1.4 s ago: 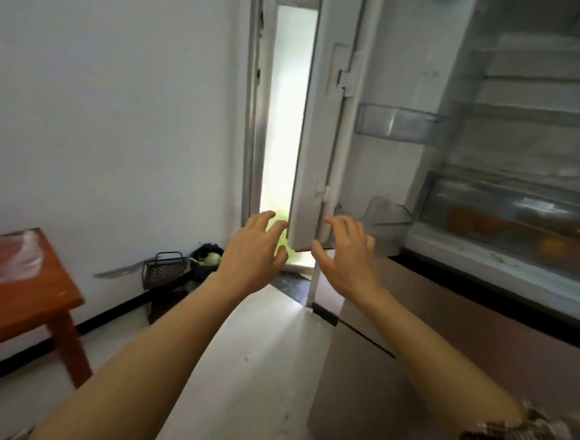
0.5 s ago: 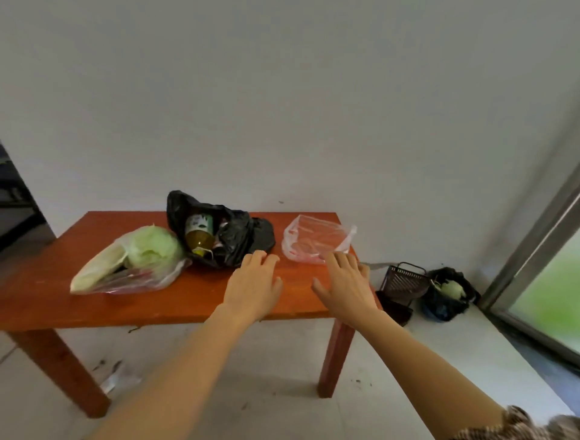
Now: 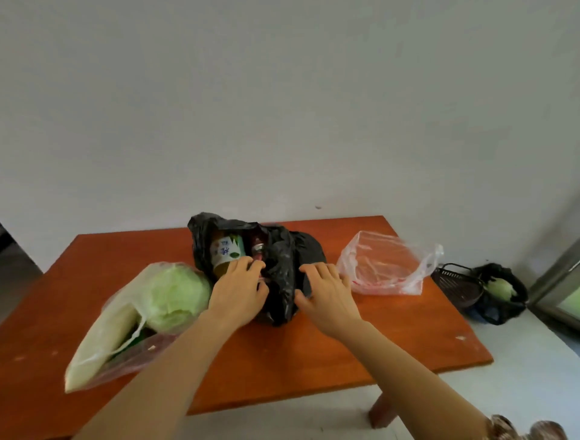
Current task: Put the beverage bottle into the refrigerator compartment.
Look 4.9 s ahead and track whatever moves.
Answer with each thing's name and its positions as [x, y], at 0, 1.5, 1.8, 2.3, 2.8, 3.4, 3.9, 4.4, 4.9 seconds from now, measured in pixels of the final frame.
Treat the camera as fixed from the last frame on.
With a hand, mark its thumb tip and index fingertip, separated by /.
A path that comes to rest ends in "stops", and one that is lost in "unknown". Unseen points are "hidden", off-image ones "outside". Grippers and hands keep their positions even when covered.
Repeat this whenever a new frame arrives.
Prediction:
yellow beverage bottle: [227, 254] [246, 236] [243, 239] [248, 237] [320, 255] hidden hidden hidden hidden
left hand: [264, 278]/[264, 261] [238, 245]/[247, 209] [236, 247]/[241, 210] [245, 244]/[248, 212] [334, 250]/[340, 201] unknown
right hand: [296, 287]/[299, 266] [237, 210]/[254, 208] [226, 205]/[245, 204] [237, 210]/[246, 203] [337, 169]/[366, 149] unknown

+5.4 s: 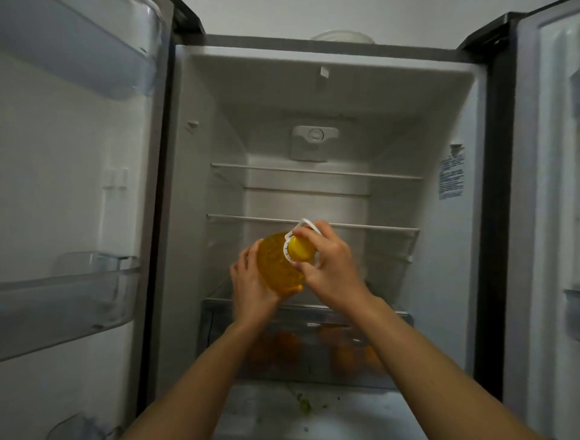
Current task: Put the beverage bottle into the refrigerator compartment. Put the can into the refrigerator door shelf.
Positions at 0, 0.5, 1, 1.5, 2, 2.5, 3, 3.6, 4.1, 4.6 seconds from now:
yellow beverage bottle: [282, 263] [263, 266] [251, 269] [243, 266] [247, 266] [240, 273] [240, 273] hidden hidden hidden
left hand: [302, 286]/[262, 239] [260, 278]/[255, 252] [236, 262]/[243, 268] [233, 275]/[234, 270] [241, 271]/[237, 264] [238, 301]/[236, 297] unknown
right hand: [291, 263]/[290, 232] [264, 275]/[266, 252] [249, 286]/[259, 251] [236, 285]/[248, 262] [249, 291]/[256, 268] [267, 317]/[276, 288] outside unknown

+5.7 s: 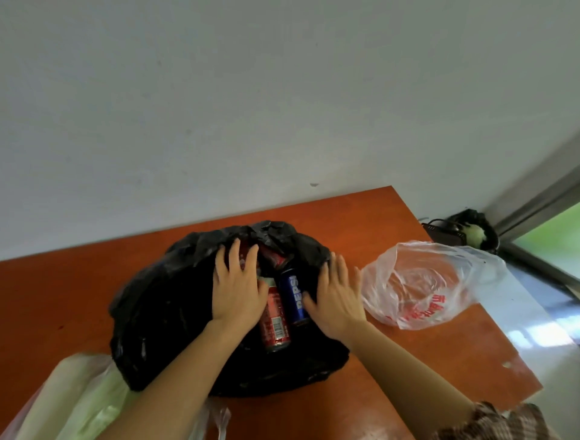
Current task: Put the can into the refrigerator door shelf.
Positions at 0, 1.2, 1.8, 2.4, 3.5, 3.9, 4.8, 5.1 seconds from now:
blue Pepsi can: [294, 296] [294, 296] [294, 296] [294, 296] [307, 302] [472, 323] hidden hidden
red cola can: [273, 315] [273, 315] [273, 315] [273, 315] [263, 295] [396, 293] hidden hidden
black plastic bag: [231, 308] [266, 298] [263, 292] stops
left hand: [262, 273]/[252, 239] [234, 223]/[238, 227] [265, 313]/[246, 266] [261, 314]/[258, 306] [274, 296]/[263, 289] [448, 328]/[433, 299] unknown
right hand: [305, 286]/[326, 256] [337, 269]/[331, 252] [334, 316]/[337, 273] [322, 300]/[320, 285] [311, 298]/[320, 317] [548, 373]/[499, 350] unknown

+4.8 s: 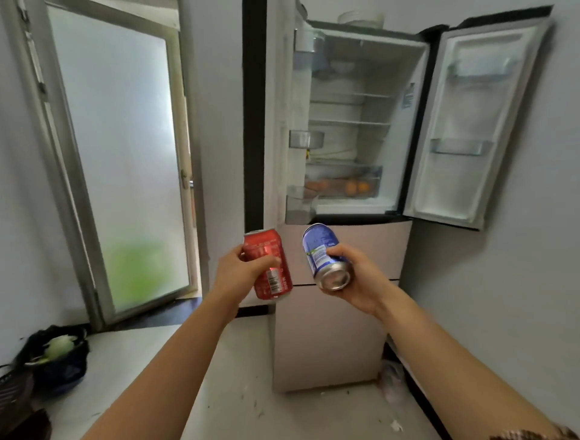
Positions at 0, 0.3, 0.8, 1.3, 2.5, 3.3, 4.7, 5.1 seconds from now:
blue Pepsi can: [325, 257] [345, 212] [330, 176] [307, 187] [304, 197] stops
red cola can: [267, 264] [302, 218] [305, 178] [297, 187] [296, 201] stops
left hand: [278, 259]/[265, 247] [315, 212]/[298, 197] [322, 179]/[304, 159] [317, 190]/[304, 185] [293, 181]/[290, 178] outside unknown
right hand: [325, 253]/[315, 256] [348, 205]/[348, 209] [332, 169]/[336, 171] [313, 185]/[306, 173] [303, 177]/[298, 171] [46, 402]/[23, 386] unknown

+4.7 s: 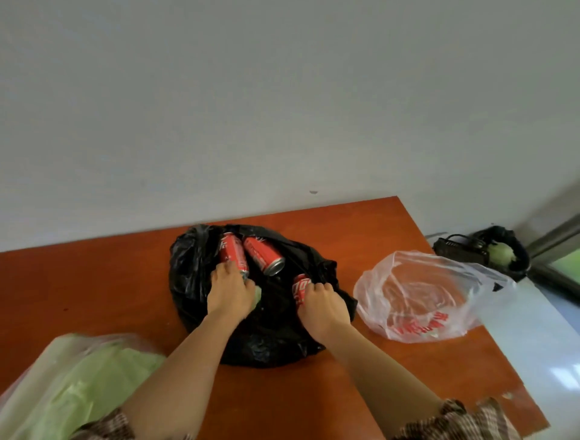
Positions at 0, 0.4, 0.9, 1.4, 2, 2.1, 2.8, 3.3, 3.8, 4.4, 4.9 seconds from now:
red cola can: [233, 254] [232, 254] [234, 264] [327, 244] hidden hidden hidden hidden hidden hidden hidden
red cola can: [302, 289] [300, 287] [298, 283] [412, 304] hidden hidden hidden hidden hidden hidden hidden
left hand: [247, 277]/[232, 261] [243, 258]/[214, 248] [243, 260]/[210, 256] [339, 242]/[323, 247] unknown
right hand: [302, 302]/[309, 286] [288, 297]/[313, 275] [283, 297]/[306, 276] [412, 298]/[434, 276] unknown

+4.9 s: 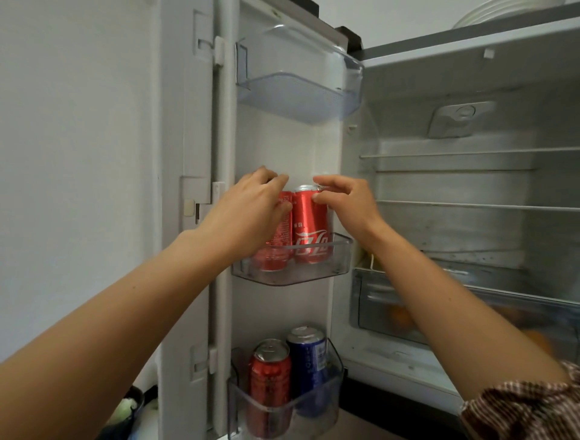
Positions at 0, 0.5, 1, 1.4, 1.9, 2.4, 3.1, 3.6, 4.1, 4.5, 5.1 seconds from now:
left hand: [291, 198]/[286, 169] [280, 192]/[282, 171] [118, 192]/[124, 167] outside outside unknown
right hand: [314, 193]/[314, 176] [311, 185]/[310, 171] [160, 184]/[157, 165] outside outside outside unknown

